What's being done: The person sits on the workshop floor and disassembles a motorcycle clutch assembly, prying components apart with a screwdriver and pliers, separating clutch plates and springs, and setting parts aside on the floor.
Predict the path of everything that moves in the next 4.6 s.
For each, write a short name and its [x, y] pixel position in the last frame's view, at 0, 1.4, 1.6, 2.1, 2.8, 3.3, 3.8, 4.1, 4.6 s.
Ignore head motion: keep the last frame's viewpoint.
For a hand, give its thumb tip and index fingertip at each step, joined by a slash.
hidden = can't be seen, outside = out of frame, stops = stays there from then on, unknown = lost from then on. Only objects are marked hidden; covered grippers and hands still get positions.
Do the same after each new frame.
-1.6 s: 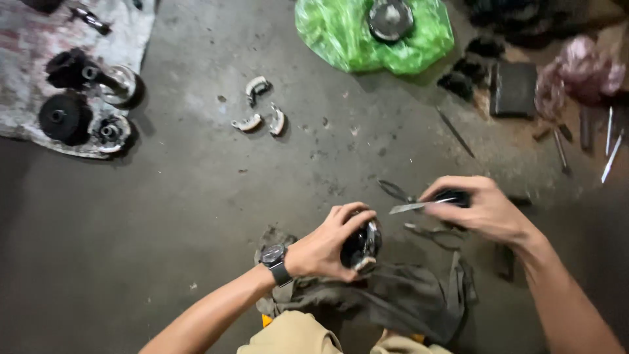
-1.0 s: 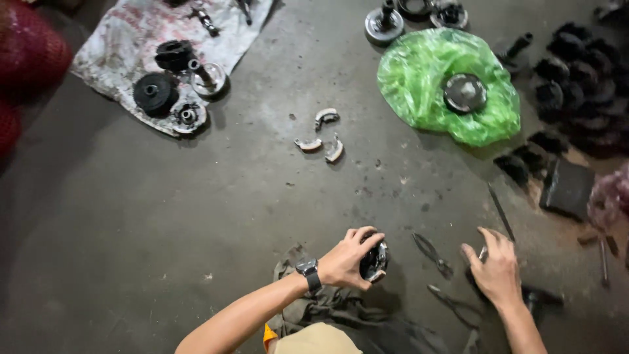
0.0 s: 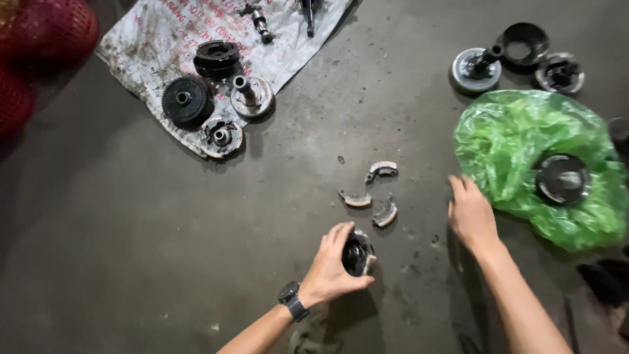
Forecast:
clutch assembly with pale shoe linings: [357, 254] hidden outside hidden hidden hidden hidden hidden hidden
dark round clutch plate assembly: [216, 59] [216, 59] [222, 58] [237, 54] [297, 53] [448, 342] outside stops
left hand: [369, 283]/[352, 225] outside outside [256, 70]/[220, 39] [314, 73]/[283, 22] outside/[445, 308] outside/[429, 346] [391, 344]/[393, 327] [442, 351]/[452, 338]
right hand: [450, 203]/[451, 179] [404, 159]/[427, 116] [403, 162]/[429, 117] [411, 157]/[441, 107] [407, 157]/[441, 107] outside/[592, 348] outside outside outside

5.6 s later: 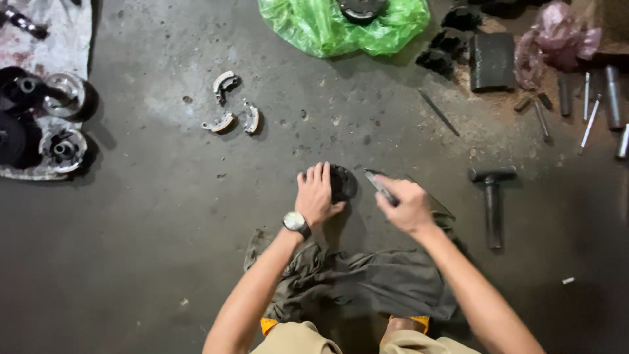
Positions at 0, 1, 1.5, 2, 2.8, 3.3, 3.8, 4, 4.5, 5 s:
black-handled screwdriver: [385, 191] [358, 189] [348, 186] [352, 186] [386, 199] [387, 198] [369, 197] [364, 194] [359, 191] [358, 190]
dark round clutch plate assembly: [337, 184] [339, 190] [341, 197] stops
left hand: [339, 213]/[331, 164] [341, 214]/[327, 174] [337, 184]/[335, 181] [338, 183]/[334, 180] [336, 181]/[336, 177] [338, 228]/[356, 178] [352, 215]/[337, 172] [351, 217]/[336, 173] [354, 212]/[338, 171] [342, 184]/[344, 178]
right hand: [379, 196]/[382, 173] [354, 191]/[349, 176] [355, 196]/[346, 184] [349, 185]/[347, 182] [379, 192]/[379, 185] [381, 195]/[382, 189] [364, 196]/[363, 185] [360, 194]/[357, 184] [363, 194]/[357, 181] [371, 199]/[357, 189]

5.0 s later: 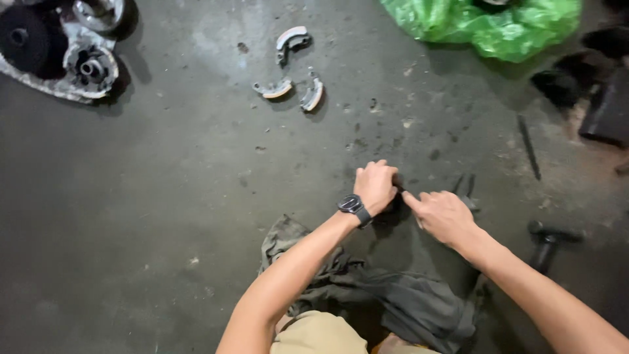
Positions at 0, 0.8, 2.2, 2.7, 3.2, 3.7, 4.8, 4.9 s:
black-handled screwdriver: [407, 199] [435, 202] [413, 199] [406, 190] [398, 190] [404, 191] [496, 161] [523, 164]
left hand: [390, 186]/[393, 181] [390, 193]/[387, 190] [381, 217]/[393, 171] [390, 216]/[391, 171] [386, 185]/[387, 176] [385, 184]/[389, 179] [358, 155]/[361, 151] [363, 152]/[365, 148]
right hand: [418, 212]/[405, 196] [426, 201]/[426, 195] [413, 204]/[415, 190] [411, 200]/[412, 183] [411, 205]/[399, 186] [402, 190]/[398, 190] [489, 169]/[513, 152] [496, 192]/[515, 178]

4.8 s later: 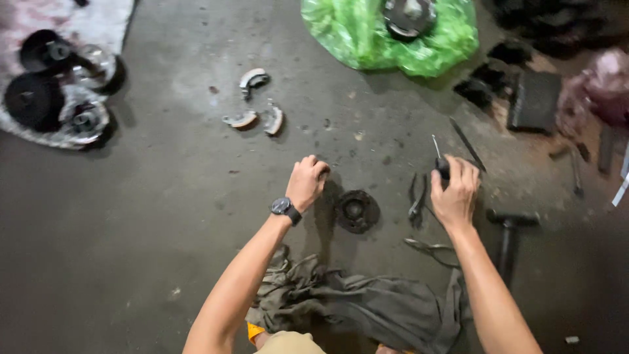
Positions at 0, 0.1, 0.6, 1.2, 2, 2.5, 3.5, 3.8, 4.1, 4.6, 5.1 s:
black-handled screwdriver: [443, 168] [465, 171] stops
metal T-shaped hammer: [510, 241] [510, 241] [519, 233] [392, 227] [402, 227] [430, 236] [432, 246] [436, 250] [433, 249] [434, 249] [399, 249]
thin triangular retaining ring: hidden hidden hidden hidden hidden hidden hidden hidden [389, 206] [379, 177] [343, 165]
left hand: [324, 173]/[326, 169] [329, 171]/[331, 167] [367, 235]/[358, 185] [369, 229]/[359, 178] [362, 202]/[358, 187] [383, 193]/[383, 183] [382, 194]/[381, 185] [383, 193]/[382, 187] [386, 193]/[384, 188] [371, 176]/[370, 171] [349, 228]/[332, 181]
right hand: [435, 174]/[450, 157] [445, 192]/[456, 178] [507, 252]/[525, 247] [391, 253]/[404, 224] [401, 252]/[412, 228] [420, 260]/[436, 236] [422, 272]/[438, 249] [425, 274]/[440, 251] [425, 273]/[439, 249] [426, 271]/[440, 249] [394, 264]/[408, 239]

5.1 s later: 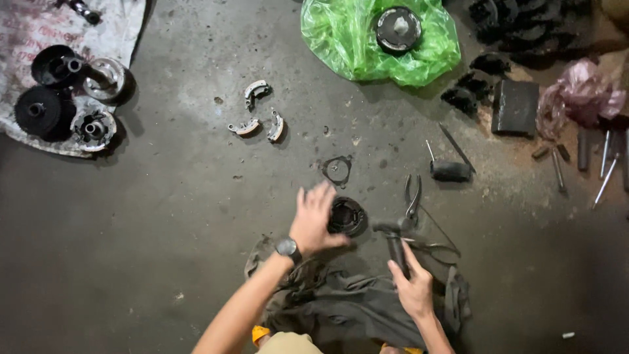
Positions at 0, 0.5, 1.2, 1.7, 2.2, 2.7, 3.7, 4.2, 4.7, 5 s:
dark round clutch plate assembly: [345, 217] [346, 222] [348, 209] [346, 207] [354, 205] stops
metal T-shaped hammer: [395, 247] [360, 234] [510, 217] [509, 231] stops
thin metal pick rod: [439, 229] [439, 229] [439, 229] [439, 229] [439, 229] [439, 229] [451, 223] [457, 219] [372, 218] [375, 233]
dark curved clutch shoe: hidden hidden hidden hidden [348, 219] [346, 208] [340, 209] [352, 214] [352, 216] [357, 229]
left hand: [347, 229]/[330, 184] [354, 244]/[340, 198] [327, 218]/[317, 187] [336, 212]/[329, 216] [346, 224]/[347, 219] [350, 217]/[350, 204] [336, 210]/[341, 199] [346, 212]/[352, 196] [348, 216]/[354, 200] [351, 231]/[354, 219]
right hand: [392, 262]/[404, 239] [366, 256]/[371, 228] [485, 227]/[504, 215] [352, 208]/[362, 195] [367, 227]/[369, 217] [375, 208]/[383, 192] [430, 197]/[435, 190] [451, 212]/[456, 208] [376, 224]/[375, 217] [365, 237]/[373, 229]

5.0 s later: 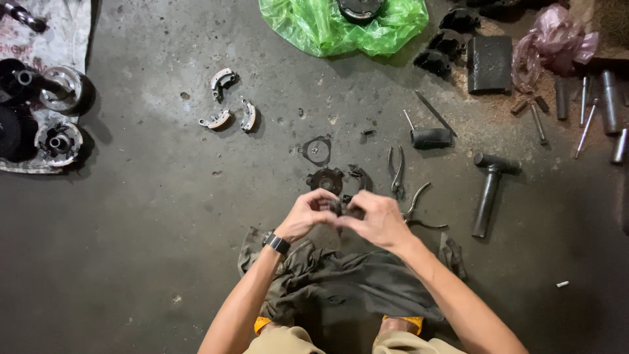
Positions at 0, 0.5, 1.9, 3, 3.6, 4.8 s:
thin metal pick rod: [354, 208] [382, 164] hidden hidden hidden hidden
dark curved clutch shoe: [336, 206] [274, 174] [266, 175] stops
dark curved clutch shoe: [362, 177] [362, 177] [372, 189] [364, 188] stops
dark curved clutch shoe: [355, 203] [355, 203] [348, 194] [328, 180] [321, 185] [320, 205]
left hand: [332, 209]/[334, 197] [280, 181]/[275, 169] [348, 196]/[348, 183] [330, 178]/[330, 173] [315, 179]/[316, 168] [320, 207]/[327, 193]
right hand: [344, 214]/[351, 204] [375, 167]/[381, 163] [364, 201]/[371, 176] [357, 183]/[370, 163] [354, 180]/[355, 182] [327, 231]/[339, 225]

